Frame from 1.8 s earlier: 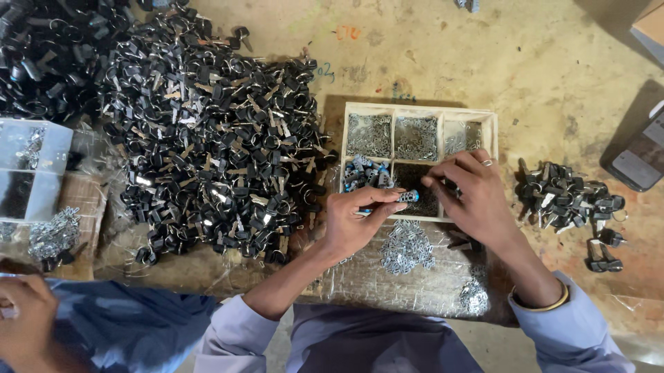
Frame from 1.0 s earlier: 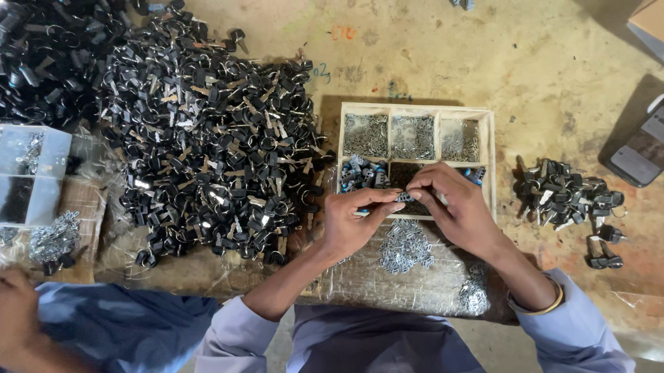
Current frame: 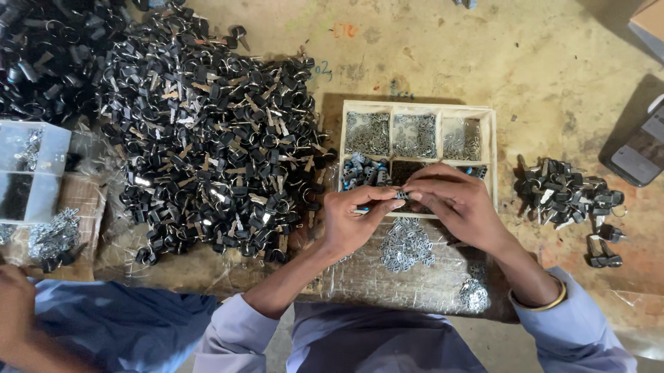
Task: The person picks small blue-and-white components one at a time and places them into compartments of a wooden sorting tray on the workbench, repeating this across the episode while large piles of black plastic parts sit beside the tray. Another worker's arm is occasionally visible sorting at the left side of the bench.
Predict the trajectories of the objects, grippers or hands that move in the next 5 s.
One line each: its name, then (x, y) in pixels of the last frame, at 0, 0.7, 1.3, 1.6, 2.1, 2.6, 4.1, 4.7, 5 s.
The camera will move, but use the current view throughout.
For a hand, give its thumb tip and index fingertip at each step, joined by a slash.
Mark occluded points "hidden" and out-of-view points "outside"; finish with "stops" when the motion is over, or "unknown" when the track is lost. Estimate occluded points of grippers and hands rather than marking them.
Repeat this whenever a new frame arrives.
blue-tipped metal lock cylinder: (402, 195) (401, 194) (361, 280) (371, 308) (377, 297) (384, 296) (373, 296) stops
left hand: (395, 201)/(394, 190) (392, 202)/(391, 192) (355, 291)/(348, 278) (367, 318)/(364, 300) (373, 306)/(369, 292) (377, 308)/(376, 296) (370, 309)/(364, 295) stops
right hand: (421, 195)/(411, 187) (469, 250)/(466, 234) (415, 308)/(426, 281) (414, 315)/(428, 281) (412, 314)/(404, 299) (393, 307)/(397, 284) (421, 317)/(428, 294) (392, 306)/(396, 292) (386, 310)/(389, 297)

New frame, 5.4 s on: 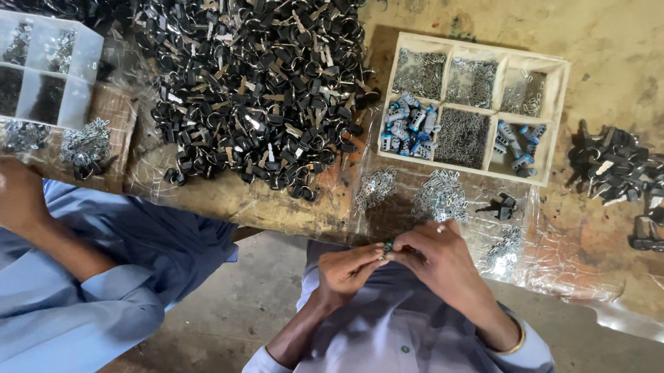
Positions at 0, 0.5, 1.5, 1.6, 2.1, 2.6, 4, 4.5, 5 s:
blue-tipped metal lock cylinder: (387, 248) (371, 246) (405, 259) (407, 263) (387, 254) (384, 253) (363, 242) (360, 240) (397, 250)
left hand: (380, 261)/(379, 249) (368, 257)/(364, 244) (398, 269)/(398, 258) (397, 271)/(399, 261) (380, 264)/(379, 250) (378, 263)/(376, 249) (359, 252)/(355, 239) (358, 250)/(353, 235) (392, 261)/(389, 245)
right hand: (392, 257)/(396, 245) (404, 275)/(400, 258) (412, 275)/(413, 262) (436, 272)/(434, 260) (447, 273)/(477, 246) (443, 281)/(457, 260) (388, 231)/(394, 206) (387, 248)/(399, 222) (429, 262)/(428, 254)

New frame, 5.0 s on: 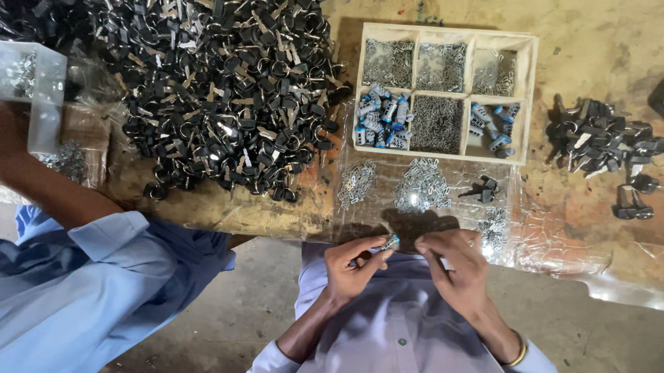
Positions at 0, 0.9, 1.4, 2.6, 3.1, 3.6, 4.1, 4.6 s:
blue-tipped metal lock cylinder: (390, 242) (371, 238) (372, 239) (397, 246) (400, 251) (390, 240) (423, 303) hidden
bunch of black-headed keys: (483, 189) (483, 189) (483, 189) (483, 189) (494, 188) (438, 240) hidden hidden
left hand: (386, 254)/(382, 238) (366, 250)/(362, 236) (370, 251)/(365, 235) (385, 255)/(386, 249) (392, 253)/(393, 243) (381, 241)/(385, 232) (393, 270)/(388, 245) (398, 269)/(395, 245)
right hand: (423, 251)/(421, 243) (395, 254)/(401, 224) (404, 265)/(403, 249) (399, 261)/(406, 227) (479, 213)/(488, 199) (424, 242)/(423, 229) (434, 298)/(435, 295) (588, 170)/(598, 165)

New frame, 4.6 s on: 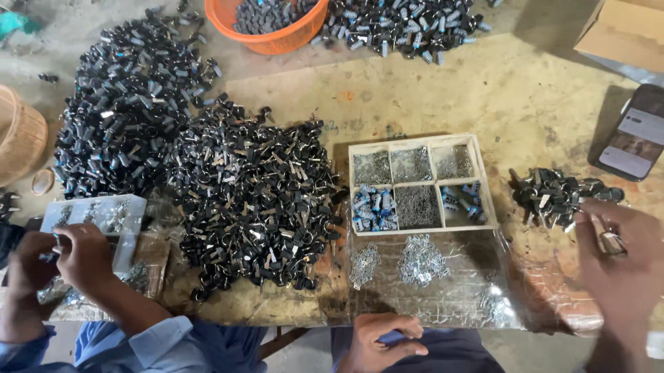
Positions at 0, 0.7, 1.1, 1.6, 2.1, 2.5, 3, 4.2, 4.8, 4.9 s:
blue-tipped metal lock cylinder: hidden hidden hidden hidden (420, 211) (415, 208) (414, 212) (414, 222) stops
bunch of black-headed keys: hidden hidden (596, 243) (500, 248) (491, 242) hidden hidden hidden hidden hidden
left hand: (427, 351)/(418, 325) (430, 224)/(434, 214) (443, 207)/(448, 202) (462, 212)/(472, 201) (417, 219)/(417, 206) (411, 219)/(409, 204) (411, 224)/(405, 209) (412, 227)/(408, 215) stops
right hand: (574, 224)/(580, 219) (579, 241)/(576, 221) (609, 249)/(606, 237) (505, 261)/(509, 244) (469, 238)/(467, 228) (431, 214)/(433, 204) (428, 210)/(426, 205) (428, 220)/(419, 214) (429, 223)/(428, 201) (427, 224)/(426, 202)

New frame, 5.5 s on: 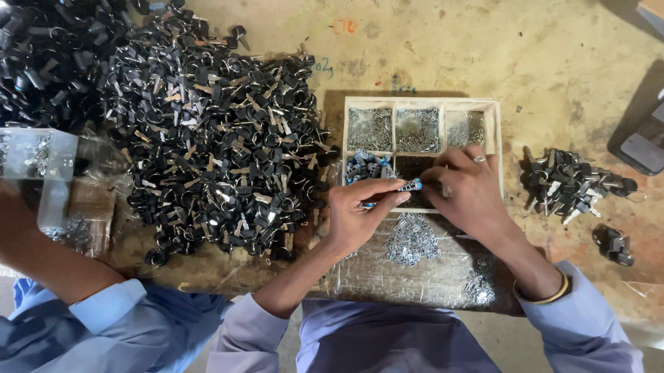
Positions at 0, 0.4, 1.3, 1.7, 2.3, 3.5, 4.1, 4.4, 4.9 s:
right hand: (424, 190)/(425, 179) (429, 176)/(431, 168) (422, 197)/(413, 188) (426, 187)/(425, 178) (417, 193)/(410, 187) (420, 195)/(414, 184) (433, 179)/(435, 171) (425, 185)/(418, 181) (429, 186)/(423, 177)

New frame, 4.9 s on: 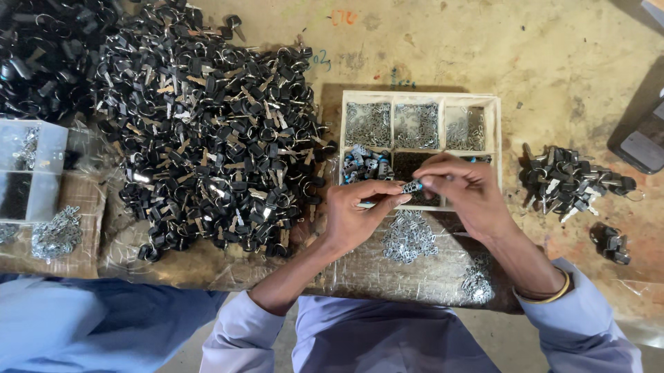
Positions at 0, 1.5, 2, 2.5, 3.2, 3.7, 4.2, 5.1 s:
blue-tipped metal lock cylinder: (412, 186) (402, 186) (328, 244) (340, 282) (362, 293) (355, 294) (347, 292) (390, 291)
left hand: (403, 197)/(399, 187) (393, 196)/(389, 183) (321, 254)/(311, 247) (337, 294)/(328, 279) (360, 302)/(353, 287) (354, 303)/(347, 290) (346, 301)/(338, 288) (385, 302)/(380, 289)
right hand: (427, 183)/(421, 173) (467, 244)/(467, 226) (366, 276)/(366, 245) (370, 267)/(374, 235) (394, 306)/(401, 275) (380, 306)/(383, 272) (377, 306)/(381, 269) (402, 301)/(410, 290)

